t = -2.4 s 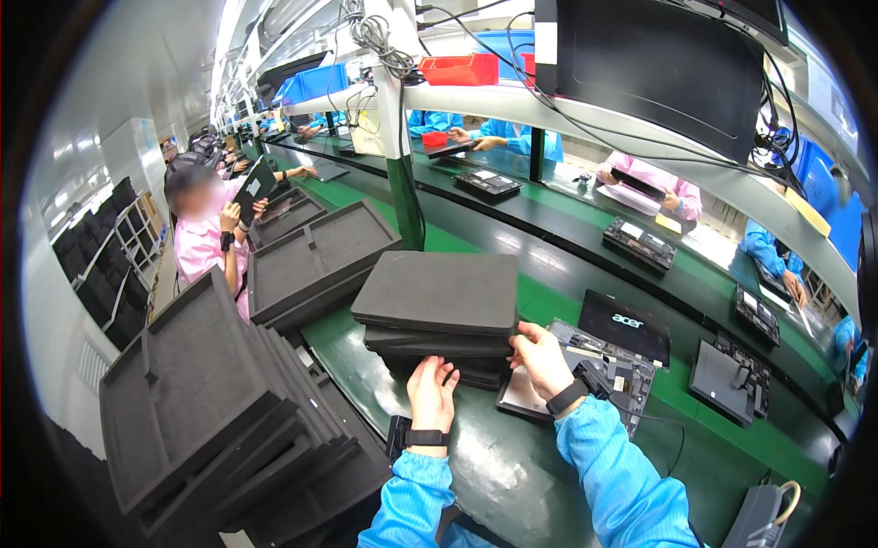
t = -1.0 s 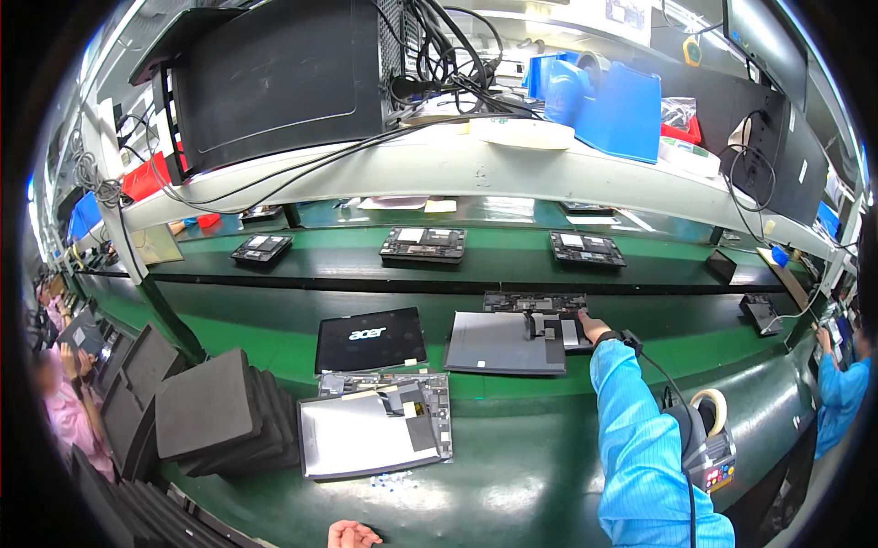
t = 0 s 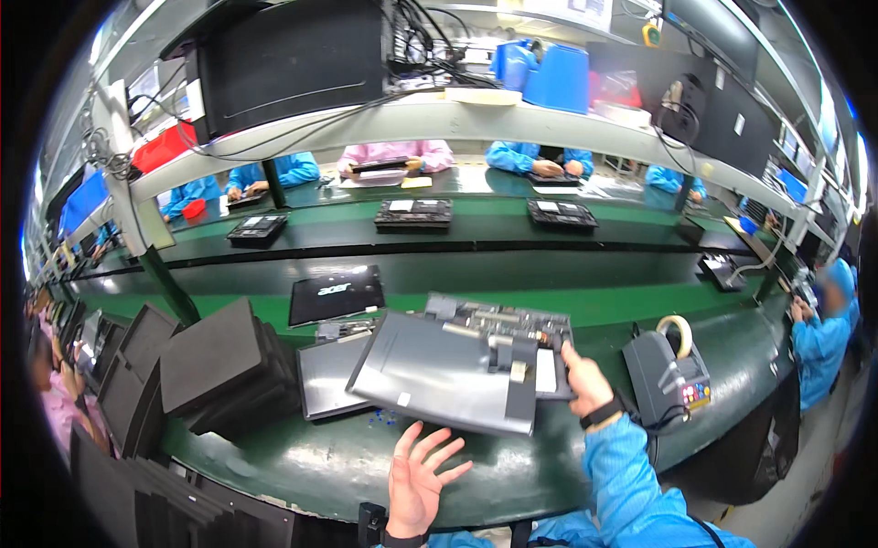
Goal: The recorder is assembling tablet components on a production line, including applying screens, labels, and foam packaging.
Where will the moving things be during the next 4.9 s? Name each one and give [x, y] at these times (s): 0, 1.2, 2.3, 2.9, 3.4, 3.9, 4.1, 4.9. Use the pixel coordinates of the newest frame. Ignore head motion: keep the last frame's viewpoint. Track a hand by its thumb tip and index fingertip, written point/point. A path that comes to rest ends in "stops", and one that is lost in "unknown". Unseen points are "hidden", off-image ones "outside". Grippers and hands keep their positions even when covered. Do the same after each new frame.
tablet screen panel with silver back: [446, 373] [520, 460] [529, 463] [517, 463] [510, 470] [467, 442] [514, 430] [546, 396]
tablet chassis with circuit boards: [514, 336] [542, 403] stops
left hand: [400, 457]/[420, 429] [470, 424]/[463, 414] [504, 437]/[498, 425] [390, 421]/[384, 425] [365, 423]/[355, 425] [470, 389]/[483, 392] [515, 368]/[521, 390] [454, 424]/[453, 428]
right hand: [566, 342]/[548, 357] [573, 443]/[558, 440] [575, 441]/[563, 440] [578, 439]/[567, 437] [576, 442]/[561, 439] [523, 455]/[497, 468] [552, 467]/[529, 482] [620, 404]/[609, 403]

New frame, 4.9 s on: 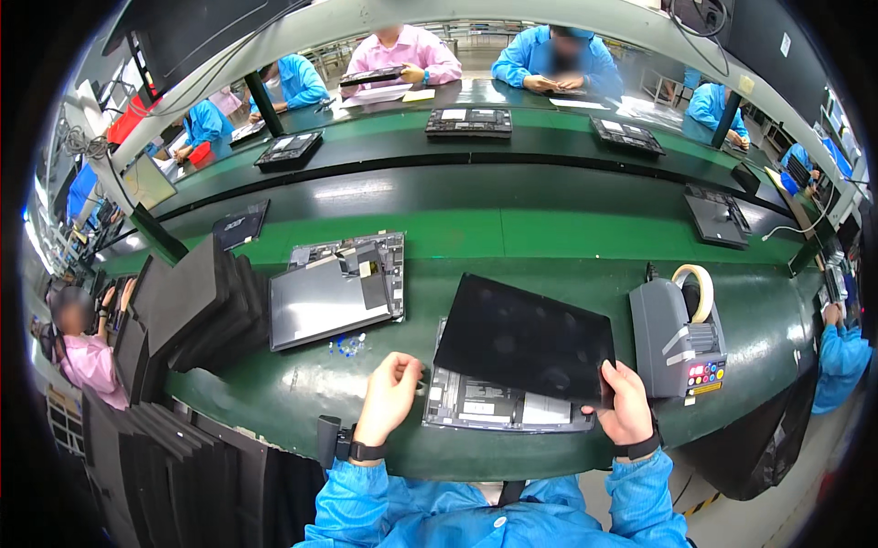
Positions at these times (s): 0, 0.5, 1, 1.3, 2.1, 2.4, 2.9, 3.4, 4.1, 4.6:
tablet screen panel with silver back: [525, 340] [518, 371] [514, 375] [515, 378] [517, 387] [534, 383] [524, 395] [495, 439] [491, 430] [501, 373]
tablet chassis with circuit boards: [505, 403] hidden hidden hidden [517, 381] [535, 377] [525, 389] [495, 435] [490, 427] [501, 373]
small piece of masking tape: hidden hidden hidden hidden [690, 404] [690, 404] [718, 406] [497, 409] [466, 387] [427, 333]
left hand: [416, 360]/[417, 364] [438, 377]/[436, 382] [444, 381]/[437, 387] [450, 373]/[428, 392] [444, 394]/[417, 369] [435, 391]/[413, 379] [429, 394]/[407, 380] [465, 413]/[447, 392] [453, 403]/[436, 380] [399, 353]/[388, 339]
right hand: [612, 365]/[599, 361] [594, 385]/[586, 382] [600, 372]/[616, 371] [591, 376]/[603, 384] [613, 383]/[627, 375] [699, 421]/[696, 418] [713, 411]/[708, 412] [509, 422]/[529, 405] [485, 404]/[493, 391] [480, 494]/[479, 464]

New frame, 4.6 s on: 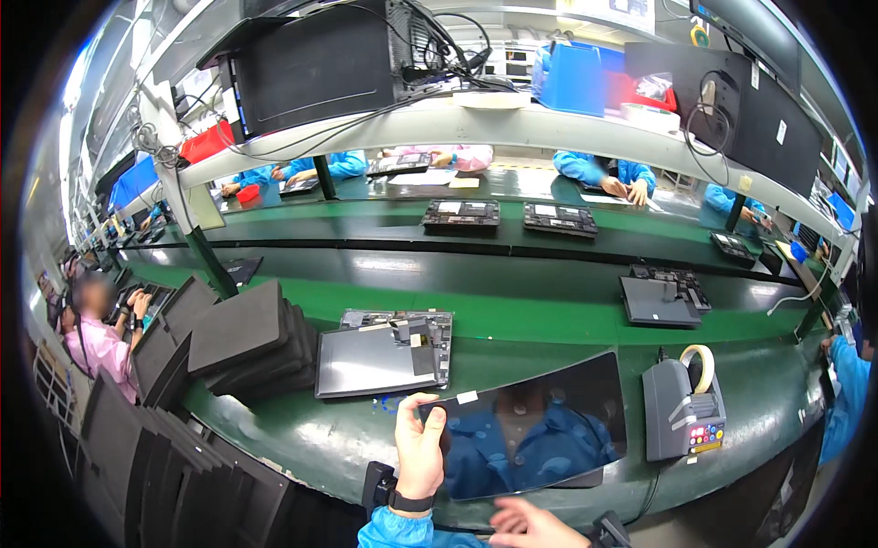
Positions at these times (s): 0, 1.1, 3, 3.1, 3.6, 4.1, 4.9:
tablet screen panel with silver back: [528, 432] [558, 459] [536, 465] [534, 465] [489, 432] [418, 283] [383, 273]
tablet chassis with circuit boards: [528, 432] [558, 459] [536, 465] [534, 465] [489, 432] [418, 285] [383, 273]
tablet chassis with circuit boards: [675, 282] [675, 282] [675, 282] [675, 282] [675, 282] [675, 282] [594, 284]
small piece of masking tape: [466, 397] [481, 516] [472, 525] [469, 524] [470, 503] hidden hidden
small piece of masking tape: [691, 460] [691, 460] [566, 414] [564, 413] [509, 366] [442, 313] [391, 292]
left hand: [444, 411]/[434, 400] [479, 432]/[485, 419] [467, 446]/[463, 430] [466, 446]/[464, 430] [436, 414]/[447, 402] [419, 439]/[426, 430] [420, 455]/[429, 455]
right hand: [500, 538]/[499, 513] [699, 463]/[686, 472] [559, 423]/[560, 418] [556, 419]/[549, 421] [559, 464]/[554, 453] [487, 288]/[489, 299] [627, 292]/[645, 301]

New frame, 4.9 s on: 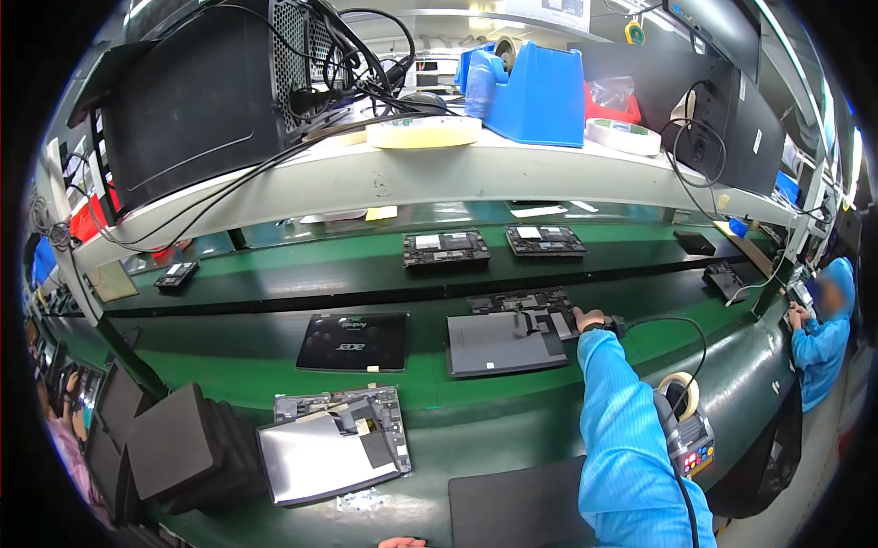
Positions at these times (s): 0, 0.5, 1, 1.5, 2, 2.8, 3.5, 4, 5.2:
tablet screen panel with silver back: [505, 344] [466, 343] [443, 444] outside outside outside outside outside outside
tablet chassis with circuit boards: [532, 307] [502, 306] [518, 330] [533, 473] stops
left hand: [403, 545]/[411, 542] [397, 546]/[405, 542] [395, 545]/[404, 535] outside outside [464, 510]/[450, 517] [477, 513]/[465, 509] [354, 502]/[345, 506] [546, 474]/[529, 478]
right hand: [570, 310]/[589, 314] [533, 301]/[543, 314] [579, 342]/[567, 361] [601, 482]/[591, 487] [568, 521]/[553, 515] [564, 517]/[549, 512] [566, 518]/[551, 512] [565, 517]/[550, 511] [610, 507]/[595, 492]

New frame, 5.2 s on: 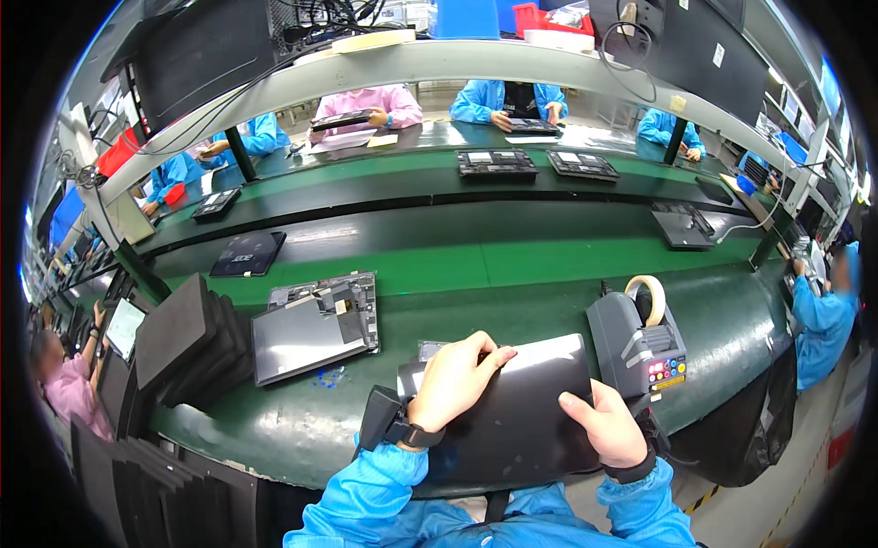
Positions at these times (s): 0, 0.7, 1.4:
tablet screen panel with silver back: [505, 418] [499, 394] [498, 388]
left hand: [505, 355]/[490, 359] [429, 396]/[412, 402] [419, 377]/[410, 385]
right hand: [564, 400]/[553, 383] [563, 389]/[572, 379] [569, 377]/[585, 382]

